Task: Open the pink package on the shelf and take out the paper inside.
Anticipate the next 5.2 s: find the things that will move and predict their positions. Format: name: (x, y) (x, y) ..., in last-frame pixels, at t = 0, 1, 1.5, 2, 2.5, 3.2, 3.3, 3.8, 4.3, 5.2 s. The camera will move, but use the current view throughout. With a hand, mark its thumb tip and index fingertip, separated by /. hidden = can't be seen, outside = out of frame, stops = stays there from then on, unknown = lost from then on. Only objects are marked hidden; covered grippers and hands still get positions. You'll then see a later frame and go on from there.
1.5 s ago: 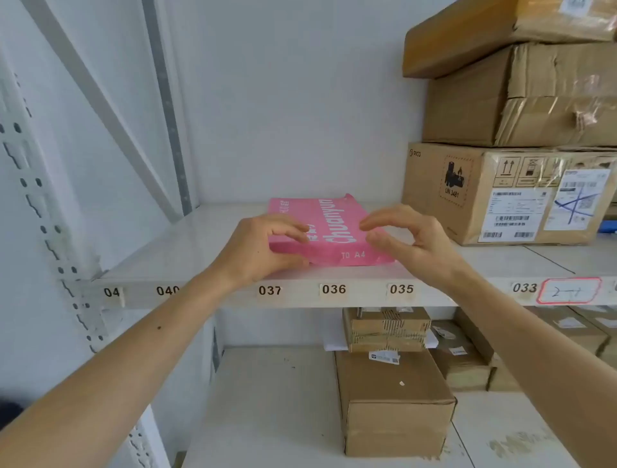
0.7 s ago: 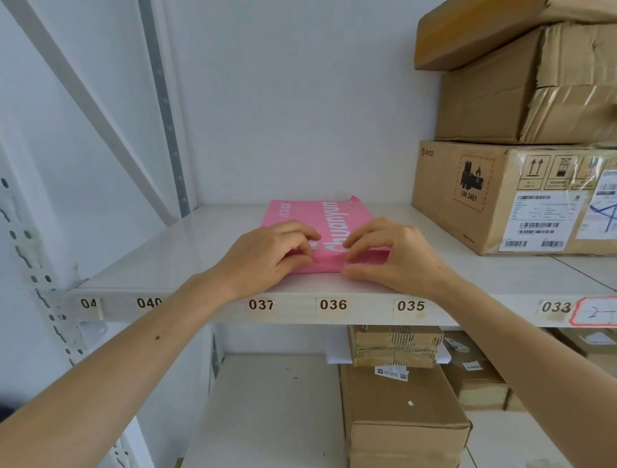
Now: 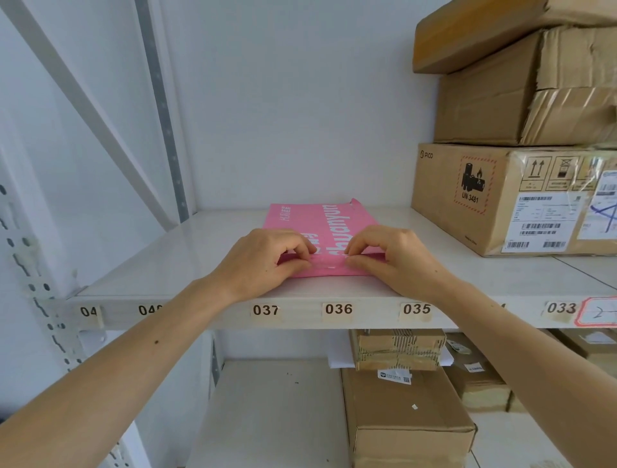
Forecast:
stack of white paper: hidden hidden hidden (320, 262) (319, 263) (316, 265) (318, 270) (308, 282) (326, 323) (358, 398)
left hand: (308, 261)/(307, 262) (309, 245)/(325, 233) (320, 262)/(324, 236) (323, 278)/(328, 233) (322, 280)/(326, 233) (333, 286)/(326, 244) (333, 288)/(326, 251) (312, 307)/(306, 257) (246, 294)/(257, 318) (275, 394)/(284, 384)
right hand: (348, 258)/(351, 259) (352, 251)/(347, 250) (343, 258)/(344, 269) (334, 262)/(335, 252) (335, 254)/(335, 253) (346, 260)/(353, 268) (349, 265)/(356, 271) (354, 289)/(357, 292) (371, 370)/(371, 369) (426, 385)/(413, 388)

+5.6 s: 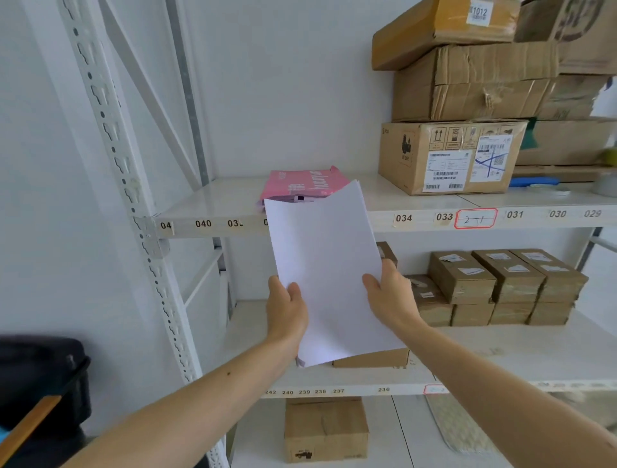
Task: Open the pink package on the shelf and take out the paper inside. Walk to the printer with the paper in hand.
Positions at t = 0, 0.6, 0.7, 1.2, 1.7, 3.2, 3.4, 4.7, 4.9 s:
stack of white paper: (330, 272) (428, 240) (455, 238) outside outside outside outside outside outside
left hand: (288, 285)/(291, 290) (383, 253)/(385, 262) (406, 250)/(408, 254) (562, 269)/(573, 267) outside outside outside outside outside
right hand: (371, 273)/(374, 275) (482, 261)/(489, 273) (512, 263)/(518, 276) outside outside outside outside outside outside

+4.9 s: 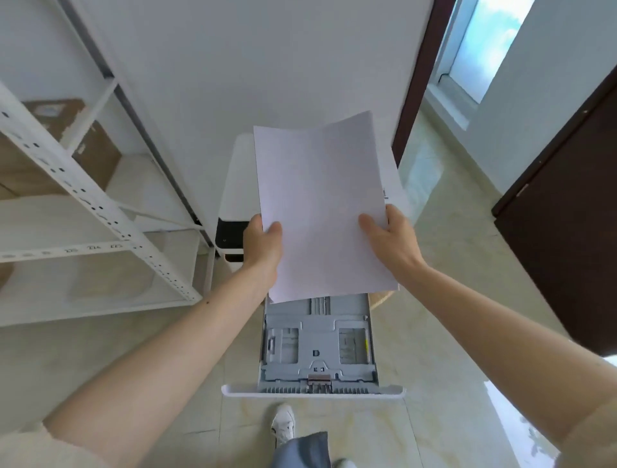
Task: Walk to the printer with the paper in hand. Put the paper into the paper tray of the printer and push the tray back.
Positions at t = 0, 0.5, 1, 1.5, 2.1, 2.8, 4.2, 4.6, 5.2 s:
stack of white paper: (323, 207) (310, 280) (314, 342) (322, 354) (321, 329) stops
left hand: (274, 228)/(280, 224) (257, 298)/(264, 292) (266, 361)/(273, 355) (284, 358)/(287, 354) (281, 343)/(279, 341) (280, 361)/(277, 349) (287, 375)/(284, 377) (289, 379)/(286, 374) (295, 378)/(299, 374)
right hand: (365, 215)/(368, 220) (356, 303)/(351, 306) (359, 370)/(355, 373) (361, 372)/(355, 374) (356, 345)/(356, 350) (368, 362)/(360, 360) (359, 366)/(368, 363) (342, 372)/(356, 368) (321, 402)/(324, 390)

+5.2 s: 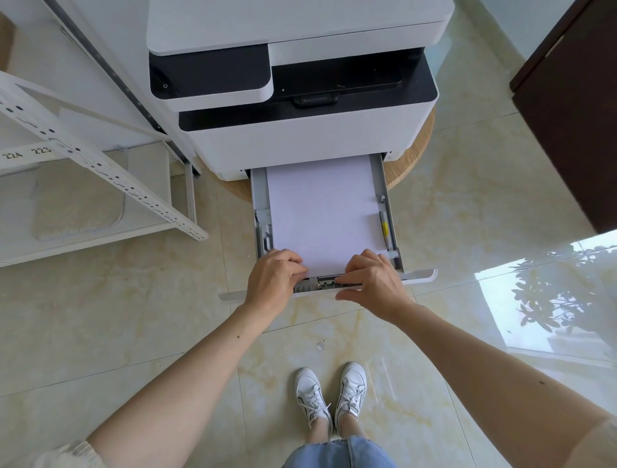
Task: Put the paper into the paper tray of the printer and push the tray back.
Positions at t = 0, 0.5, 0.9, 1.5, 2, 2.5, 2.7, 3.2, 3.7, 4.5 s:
gray printer paper tray: (325, 226) (325, 226) (325, 226) (325, 226) (325, 226) (325, 226) (325, 226) (325, 227) (326, 225) (323, 213)
left hand: (302, 276)/(306, 272) (288, 276)/(313, 271) (287, 264)/(293, 248) (273, 249)/(268, 241) (275, 248)/(263, 234) (278, 248)/(264, 233) (282, 249)/(267, 232) (290, 297)/(268, 249) (281, 304)/(264, 250) (275, 282)/(258, 230)
right hand: (336, 297)/(338, 285) (335, 295)/(337, 283) (344, 272)/(353, 253) (382, 240)/(387, 236) (385, 239)/(382, 239) (382, 239)/(381, 236) (378, 240)/(383, 234) (371, 293)/(388, 240) (383, 291)/(388, 241) (383, 268)/(386, 226)

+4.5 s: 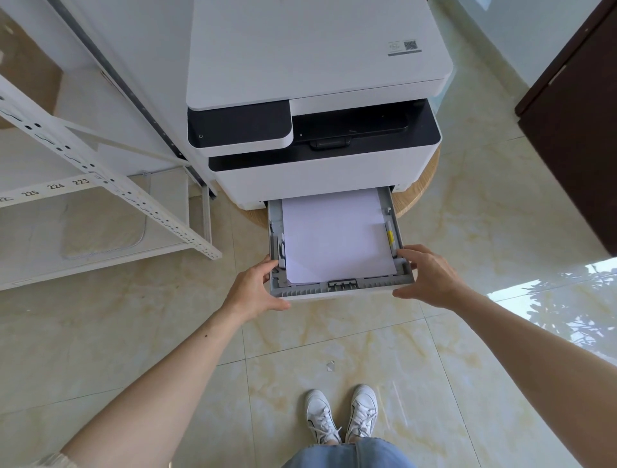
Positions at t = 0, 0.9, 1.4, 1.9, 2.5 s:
stack of white paper: (336, 234) (332, 207) (331, 200) (330, 199) hidden
gray printer paper tray: (336, 242) (332, 214) (332, 206) (330, 203) (323, 198)
left hand: (291, 307)/(275, 257) (285, 236)/(234, 212) (276, 222)/(232, 191) (274, 215)/(230, 193) (270, 200)/(225, 192)
right hand: (393, 295)/(395, 254) (380, 227)/(415, 191) (376, 212)/(416, 170) (376, 205)/(418, 164) (376, 189)/(419, 164)

